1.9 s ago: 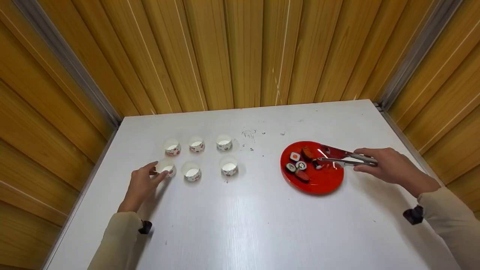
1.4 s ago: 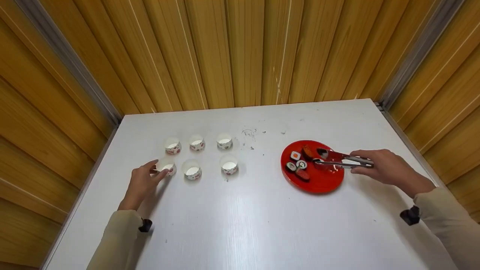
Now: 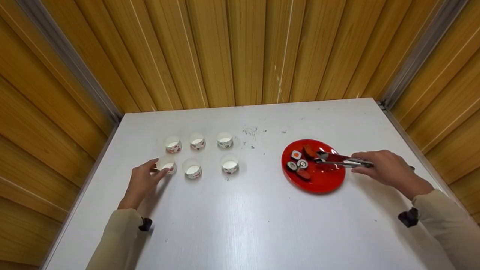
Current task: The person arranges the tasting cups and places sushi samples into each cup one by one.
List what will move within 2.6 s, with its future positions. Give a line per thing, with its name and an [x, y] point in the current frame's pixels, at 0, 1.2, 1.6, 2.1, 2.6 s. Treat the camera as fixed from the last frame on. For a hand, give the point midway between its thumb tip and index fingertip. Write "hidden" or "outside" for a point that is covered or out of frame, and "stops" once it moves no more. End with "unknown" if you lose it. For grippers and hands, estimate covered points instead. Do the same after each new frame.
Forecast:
metal tongs: [345, 160] [343, 150] [340, 148] [322, 142] [296, 137]
black and white sushi piece: [320, 158] [317, 148] [314, 147] [296, 143] [274, 140]
right hand: [358, 169] [355, 156] [351, 155] [333, 148] [307, 142]

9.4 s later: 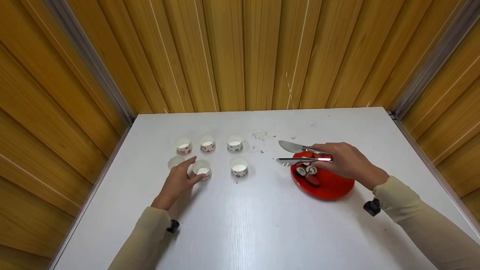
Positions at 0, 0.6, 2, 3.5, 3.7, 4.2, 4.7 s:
metal tongs: [308, 154] [321, 164] [335, 178] [338, 179] [338, 180] [339, 178] [338, 172]
red-topped nigiri sushi: [313, 180] [313, 180] [313, 180] [314, 177] [314, 177] [315, 176] [314, 169]
right hand: [316, 160] [330, 171] [346, 186] [347, 187] [347, 187] [348, 187] [349, 179]

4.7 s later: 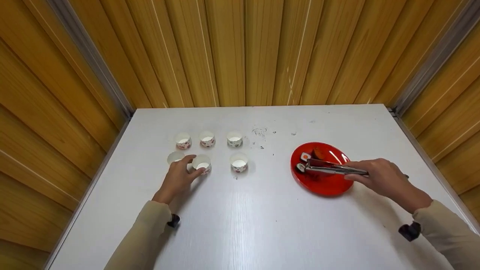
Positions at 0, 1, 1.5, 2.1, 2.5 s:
metal tongs: [338, 169] [319, 149] [307, 143] [292, 138] [279, 136]
red-topped nigiri sushi: [315, 165] [296, 147] [286, 141] [270, 137] [258, 135]
right hand: [349, 176] [331, 155] [319, 149] [302, 145] [288, 143]

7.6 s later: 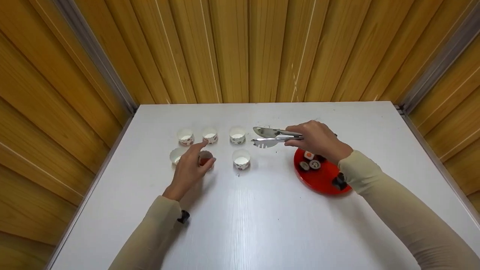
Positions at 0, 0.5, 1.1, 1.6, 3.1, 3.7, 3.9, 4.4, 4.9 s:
metal tongs: [282, 136] [297, 138] [311, 143] [321, 146] stops
left hand: [215, 153] [230, 156] [240, 157] [243, 159] stops
right hand: [289, 144] [305, 146] [320, 150] [330, 154] stops

